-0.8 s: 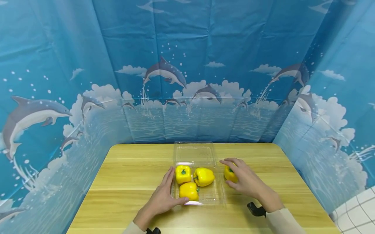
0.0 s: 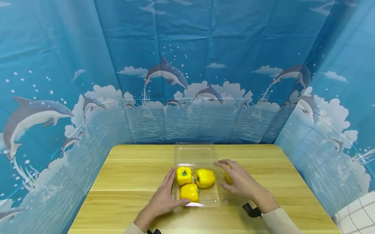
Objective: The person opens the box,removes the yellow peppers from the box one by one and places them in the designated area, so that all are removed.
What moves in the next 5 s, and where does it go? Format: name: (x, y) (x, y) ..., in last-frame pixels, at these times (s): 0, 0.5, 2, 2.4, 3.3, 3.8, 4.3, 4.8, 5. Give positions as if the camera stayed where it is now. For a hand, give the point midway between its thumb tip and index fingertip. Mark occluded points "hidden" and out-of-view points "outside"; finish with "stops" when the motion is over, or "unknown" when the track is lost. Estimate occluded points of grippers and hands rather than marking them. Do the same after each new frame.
right hand: (223, 173) (216, 173) (207, 178) (206, 178) (206, 181) stops

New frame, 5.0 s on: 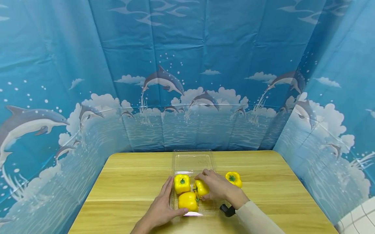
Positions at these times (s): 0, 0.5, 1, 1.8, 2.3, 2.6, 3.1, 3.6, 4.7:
yellow bell pepper: (202, 187) (202, 187) (203, 187) (205, 185) (206, 183) (207, 183) (209, 181) (211, 179) (217, 173)
right hand: (204, 190) (204, 189) (205, 188) (208, 185) (209, 184) (210, 183) (213, 181) (215, 179) (222, 173)

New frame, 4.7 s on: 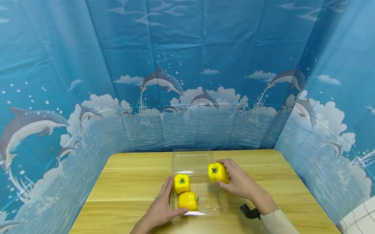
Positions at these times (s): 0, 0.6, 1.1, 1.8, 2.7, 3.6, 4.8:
yellow bell pepper: (217, 173) (219, 170) (222, 168) (227, 165) (234, 164) (241, 163) (247, 166)
right hand: (222, 172) (224, 169) (226, 166) (232, 164) (238, 162) (246, 161) (252, 163)

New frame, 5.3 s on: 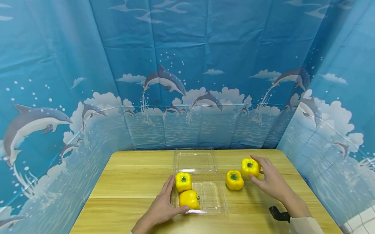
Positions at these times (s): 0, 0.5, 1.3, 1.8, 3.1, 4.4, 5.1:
yellow bell pepper: (251, 168) (251, 170) (252, 173) (252, 175) (255, 178) stops
right hand: (255, 166) (257, 168) (257, 170) (257, 174) (259, 176) stops

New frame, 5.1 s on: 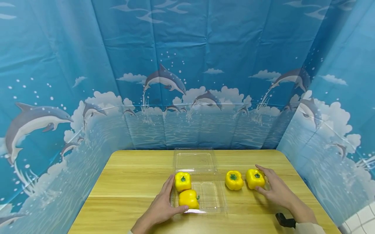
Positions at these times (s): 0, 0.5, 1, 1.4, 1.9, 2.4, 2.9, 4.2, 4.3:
right hand: (260, 176) (260, 176) (258, 176) (255, 176) (251, 175) (245, 175) (237, 175) (223, 178) (222, 178)

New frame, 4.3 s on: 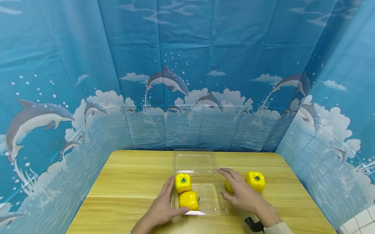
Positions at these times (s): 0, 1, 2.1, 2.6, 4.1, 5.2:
right hand: (223, 180) (212, 183) (201, 193) (198, 197) (198, 201) (200, 201)

